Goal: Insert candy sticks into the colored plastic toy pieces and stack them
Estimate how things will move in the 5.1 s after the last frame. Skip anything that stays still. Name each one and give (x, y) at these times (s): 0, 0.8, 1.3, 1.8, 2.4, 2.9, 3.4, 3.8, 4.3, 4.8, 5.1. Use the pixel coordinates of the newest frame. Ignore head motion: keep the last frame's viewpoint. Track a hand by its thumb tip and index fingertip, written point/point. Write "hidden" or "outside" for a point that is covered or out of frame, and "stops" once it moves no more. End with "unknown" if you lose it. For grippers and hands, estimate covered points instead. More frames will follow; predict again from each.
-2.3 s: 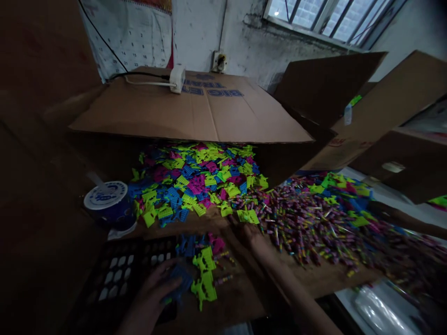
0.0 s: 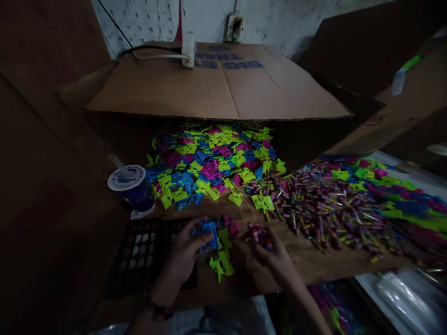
blue plastic toy piece: (207, 235) (210, 236) (227, 245) (224, 236) (217, 243) (224, 252) (224, 252) (224, 252) hidden hidden hidden
lime green plastic toy piece: (180, 195) (180, 195) (180, 195) (180, 195) (180, 195) (194, 204) (214, 218) (219, 228) (226, 242) (221, 242) (218, 236)
handful of wrapped candy sticks: (260, 236) (239, 243) (257, 237) (247, 247) (247, 245) (246, 243) (252, 243) (257, 246) (259, 249) (253, 253) (250, 252)
left hand: (213, 233)/(206, 220) (217, 241)/(217, 233) (237, 256)/(233, 246) (226, 239)/(224, 231) (213, 234)/(214, 225) (187, 194)/(186, 189) (216, 214)/(214, 206) (225, 226)/(218, 218) (233, 244)/(234, 231) (227, 247)/(227, 235) (225, 243)/(227, 232)
right hand: (246, 240)/(247, 234) (229, 247)/(232, 245) (240, 237)/(245, 242) (242, 248)/(241, 245) (235, 249)/(237, 247) (241, 245)/(241, 240) (239, 244)/(236, 236) (242, 245)/(242, 241) (241, 243)/(241, 247) (239, 251)/(237, 257) (235, 248)/(234, 255)

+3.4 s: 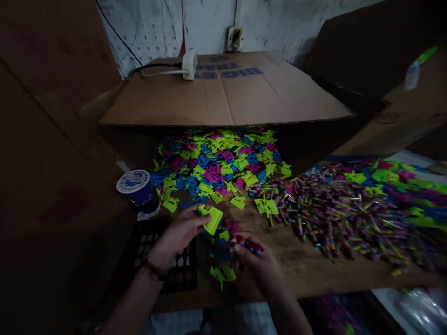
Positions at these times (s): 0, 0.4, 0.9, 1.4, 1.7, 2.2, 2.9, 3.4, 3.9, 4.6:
lime green plastic toy piece: (211, 219) (214, 228) (221, 242) (217, 242) (215, 237) (211, 245) (225, 222) stops
blue plastic toy piece: (186, 204) (186, 204) (186, 204) (186, 204) (186, 204) (186, 204) (194, 214) (200, 223) (208, 241) (204, 235)
handful of wrapped candy sticks: (249, 245) (251, 247) (253, 250) (247, 254) (245, 253) (241, 259) (242, 251) (243, 247) (239, 249) (232, 248)
left hand: (213, 215)/(212, 208) (221, 226)/(215, 219) (228, 244)/(229, 232) (222, 247)/(224, 235) (221, 244)/(223, 233) (215, 257)/(219, 241) (191, 212)/(194, 204) (192, 214)/(202, 216) (212, 234)/(211, 224) (210, 232)/(207, 227)
right hand: (234, 245)/(234, 237) (235, 245)/(238, 242) (235, 243)/(236, 248) (233, 252)/(233, 258) (230, 248)/(230, 255) (225, 258)/(225, 264) (250, 242)/(248, 236) (234, 248)/(232, 235) (225, 247)/(224, 242) (217, 243)/(219, 243)

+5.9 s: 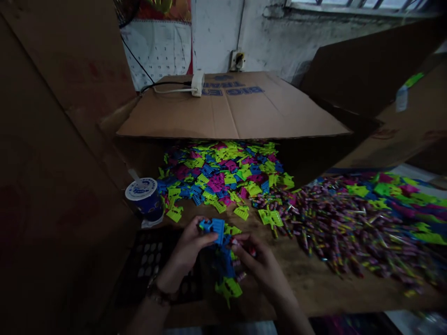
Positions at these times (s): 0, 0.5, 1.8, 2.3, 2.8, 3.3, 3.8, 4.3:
blue plastic toy piece: (213, 230) (215, 239) (222, 246) hidden hidden hidden hidden hidden
lime green plastic toy piece: (175, 214) (175, 214) hidden (219, 238) (219, 240) (223, 252) (219, 244) (228, 242)
left hand: (217, 233)/(210, 222) (222, 245)/(221, 233) unknown
right hand: (234, 244)/(231, 240) (230, 249)/(230, 246) (249, 255)/(242, 241) (237, 247)/(235, 244) (241, 249)/(235, 246) (241, 260)/(237, 255) (264, 240)/(263, 241) (282, 238)/(279, 233)

